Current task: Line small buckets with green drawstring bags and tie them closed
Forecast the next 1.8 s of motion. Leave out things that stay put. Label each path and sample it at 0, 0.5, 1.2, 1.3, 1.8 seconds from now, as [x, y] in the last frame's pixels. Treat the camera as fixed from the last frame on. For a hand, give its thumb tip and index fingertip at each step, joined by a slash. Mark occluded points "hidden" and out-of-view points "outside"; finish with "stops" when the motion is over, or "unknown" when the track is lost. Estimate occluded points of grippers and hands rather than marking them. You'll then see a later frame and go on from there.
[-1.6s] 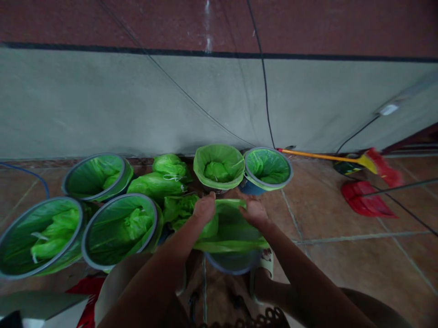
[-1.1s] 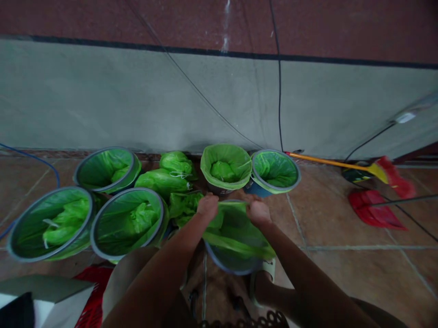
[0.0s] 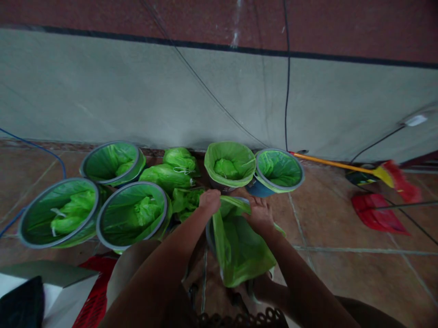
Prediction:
right hand: [246, 213]/[249, 199] [281, 229]/[278, 232] [269, 215]/[268, 219] [278, 224]/[279, 232] [253, 214]/[252, 214]

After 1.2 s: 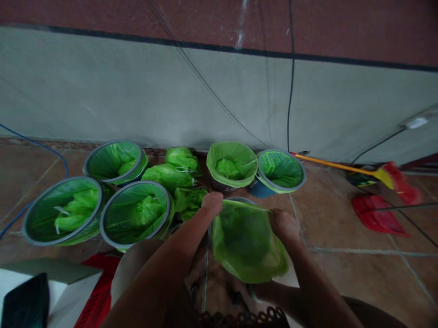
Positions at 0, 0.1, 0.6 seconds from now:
right hand: [272, 215]/[270, 219] [281, 224]/[281, 232] [255, 214]/[254, 214]

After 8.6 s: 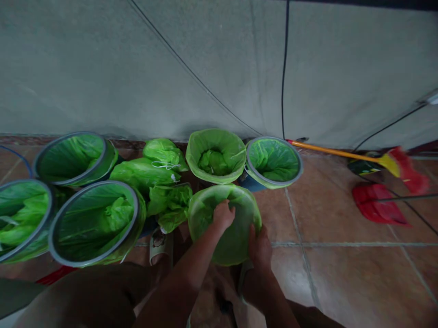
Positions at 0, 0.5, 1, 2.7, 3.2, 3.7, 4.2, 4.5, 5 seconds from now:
green drawstring bag: [223, 225] [224, 224] [224, 221] [217, 234] [219, 235] [225, 238] [225, 238] [225, 238] [221, 237]
light grey bucket: [224, 230] [224, 230] [224, 230] [224, 230] [224, 230] [224, 230] [224, 230] [224, 230] [221, 243]
right hand: [257, 224]/[260, 224] [252, 193]/[246, 195] [249, 198]/[253, 192] [248, 214]/[247, 207] [248, 214]/[249, 205] [236, 194]/[233, 196] [242, 194]/[239, 194] [235, 201]/[234, 196] [246, 202]/[250, 195]

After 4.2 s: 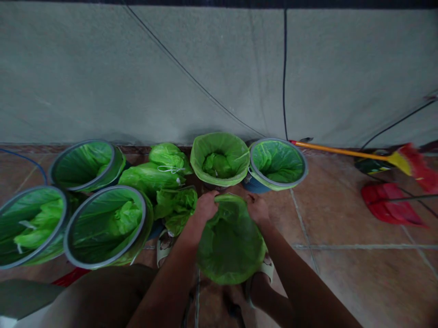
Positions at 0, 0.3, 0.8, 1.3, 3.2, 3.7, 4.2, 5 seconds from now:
green drawstring bag: [231, 240] [231, 240] [227, 239] [226, 239] [232, 251] [232, 237] stops
light grey bucket: [231, 244] [231, 244] [227, 245] [226, 246] [231, 259] [230, 245] [231, 244] [227, 245]
left hand: [218, 203]/[220, 193] [225, 198]/[223, 195] [205, 193]/[203, 192] [208, 204]/[209, 200] [222, 211]/[222, 204] [213, 216]/[216, 197] [215, 246]/[217, 230] [212, 244]/[213, 230]
right hand: [246, 196]/[243, 196] [240, 202]/[238, 198] [251, 204]/[254, 197] [254, 222]/[255, 215] [232, 208]/[232, 205] [245, 207]/[248, 193] [261, 179]/[261, 176] [265, 184]/[264, 184]

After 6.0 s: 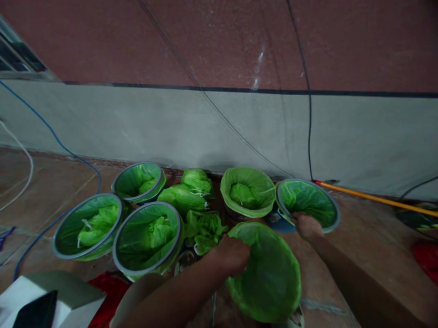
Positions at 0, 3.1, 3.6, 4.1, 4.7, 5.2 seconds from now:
green drawstring bag: [264, 272] [275, 283] stops
light grey bucket: [264, 276] [272, 288] stops
grey bucket rim ring: [307, 205] [261, 268] stops
left hand: [245, 272]/[246, 258] [229, 242]/[228, 242] [233, 242]/[228, 241] [233, 247]/[229, 244] [233, 249]/[229, 245] [234, 252]/[230, 249]
right hand: [292, 220]/[292, 222] [297, 281]/[294, 277] [292, 280]/[293, 279] [295, 283]/[295, 278] stops

